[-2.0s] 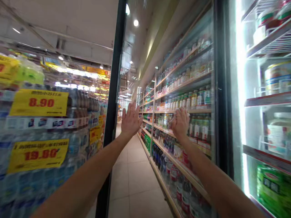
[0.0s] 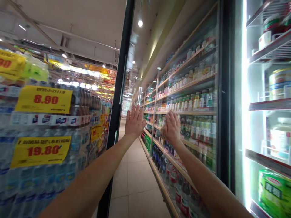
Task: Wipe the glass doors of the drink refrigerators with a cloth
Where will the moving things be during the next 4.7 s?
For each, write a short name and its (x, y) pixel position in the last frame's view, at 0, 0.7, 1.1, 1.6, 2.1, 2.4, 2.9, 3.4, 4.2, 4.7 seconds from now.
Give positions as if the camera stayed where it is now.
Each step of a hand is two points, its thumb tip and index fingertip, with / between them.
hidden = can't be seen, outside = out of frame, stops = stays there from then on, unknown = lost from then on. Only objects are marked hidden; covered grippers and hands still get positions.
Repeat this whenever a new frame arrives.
small pale cleaning cloth: (168, 124) (177, 123) (171, 127) (172, 131) (173, 132) (161, 134) (158, 137) (158, 135) (182, 127) (174, 125)
left hand: (145, 120)/(143, 109) (145, 124)/(144, 112) (145, 129)/(145, 117) (145, 131)/(145, 119) (145, 131)/(144, 119) (145, 131)/(144, 119) (145, 131)/(144, 120) (145, 133)/(145, 122) (146, 138)/(148, 125) (147, 139)/(147, 126)
right hand: (167, 125)/(166, 115) (173, 124)/(173, 115) (167, 131)/(165, 122) (169, 132)/(166, 124) (169, 134)/(167, 126) (159, 137)/(156, 128) (156, 139)/(152, 132) (155, 137)/(151, 130) (177, 127)/(179, 118) (169, 127)/(170, 117)

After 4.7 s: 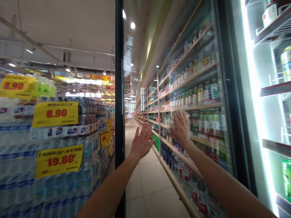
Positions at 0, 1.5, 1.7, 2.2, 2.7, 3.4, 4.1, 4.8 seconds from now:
small pale cleaning cloth: (178, 122) (190, 128) (179, 131) (172, 136) (174, 135) (184, 133) (190, 131) (177, 145)
right hand: (174, 125)/(173, 115) (185, 129)/(184, 119) (177, 132)/(175, 124) (171, 138)/(167, 130) (172, 138)/(166, 131) (178, 136)/(177, 127) (183, 131)/(185, 120) (174, 148)/(168, 139)

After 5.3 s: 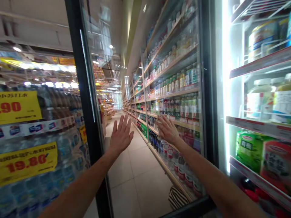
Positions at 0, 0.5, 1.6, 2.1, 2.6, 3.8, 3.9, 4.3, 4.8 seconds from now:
small pale cleaning cloth: (163, 125) (180, 121) (160, 127) (158, 125) (130, 109) (128, 132) (131, 139) (139, 141) (146, 130)
left hand: (133, 131)/(132, 118) (134, 131)/(132, 118) (134, 131)/(132, 118) (130, 138)/(132, 126) (111, 145)/(115, 132) (114, 139)/(117, 126) (117, 136)/(120, 123) (123, 128)/(122, 115) (123, 122)/(119, 111)
right hand: (161, 129)/(156, 123) (177, 123)/(174, 114) (157, 129)/(153, 121) (153, 126)/(152, 116) (126, 111)/(122, 103) (126, 137)/(120, 132) (129, 143)/(123, 139) (138, 142)/(132, 138) (141, 133)/(136, 126)

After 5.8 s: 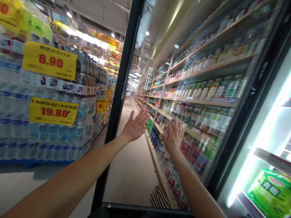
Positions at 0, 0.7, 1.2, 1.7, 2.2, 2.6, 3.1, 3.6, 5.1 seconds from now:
small pale cleaning cloth: (171, 131) (183, 138) (199, 142) (196, 145) (188, 141) (171, 137) (159, 135) (136, 128) (155, 108)
left hand: (147, 127)/(151, 116) (147, 127)/(150, 115) (147, 126)/(151, 115) (147, 127)/(150, 115) (146, 127)/(151, 115) (146, 127)/(150, 115) (138, 129)/(145, 121) (119, 119)/(111, 103) (134, 98)/(135, 101)
right hand: (167, 132)/(169, 122) (176, 137)/(176, 129) (195, 140)/(200, 131) (191, 144)/(195, 135) (184, 140)/(189, 131) (166, 138)/(165, 130) (156, 137)/(155, 130) (132, 134)/(130, 127) (151, 111)/(148, 104)

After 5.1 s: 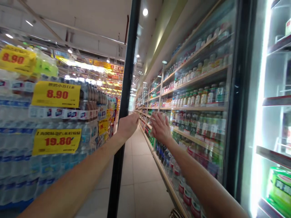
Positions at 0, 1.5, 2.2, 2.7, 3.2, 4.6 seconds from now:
small pale cleaning cloth: (156, 123) (187, 138) (199, 144) (166, 123) (159, 100) (159, 110)
left hand: (137, 118)/(138, 119) (161, 141)/(162, 128) (160, 148)/(163, 135) (170, 135)/(172, 123) (164, 108)/(161, 100) (157, 117)/(162, 110)
right hand: (153, 127)/(149, 121) (183, 139)/(180, 131) (197, 140)/(199, 131) (175, 127)/(174, 115) (193, 127)/(199, 118) (192, 129)/(196, 120)

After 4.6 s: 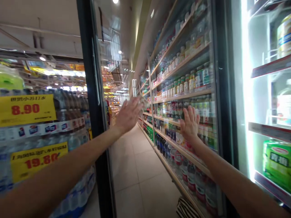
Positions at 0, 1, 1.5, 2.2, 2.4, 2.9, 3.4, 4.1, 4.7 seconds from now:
small pale cleaning cloth: (139, 105) (144, 136) (153, 139) (141, 128) (151, 155) (141, 127) (140, 116) (152, 126) (143, 113)
left hand: (139, 114)/(143, 105) (140, 145)/(147, 137) (148, 144)/(155, 138) (139, 139)/(146, 131) (144, 161)/(153, 156) (139, 136)/(145, 128) (142, 126)/(144, 117) (150, 129)/(156, 123) (146, 121)/(150, 113)
right hand: (181, 120)/(183, 109) (182, 120)/(185, 109) (165, 128)/(164, 115) (163, 129)/(162, 118) (163, 129)/(162, 118) unknown

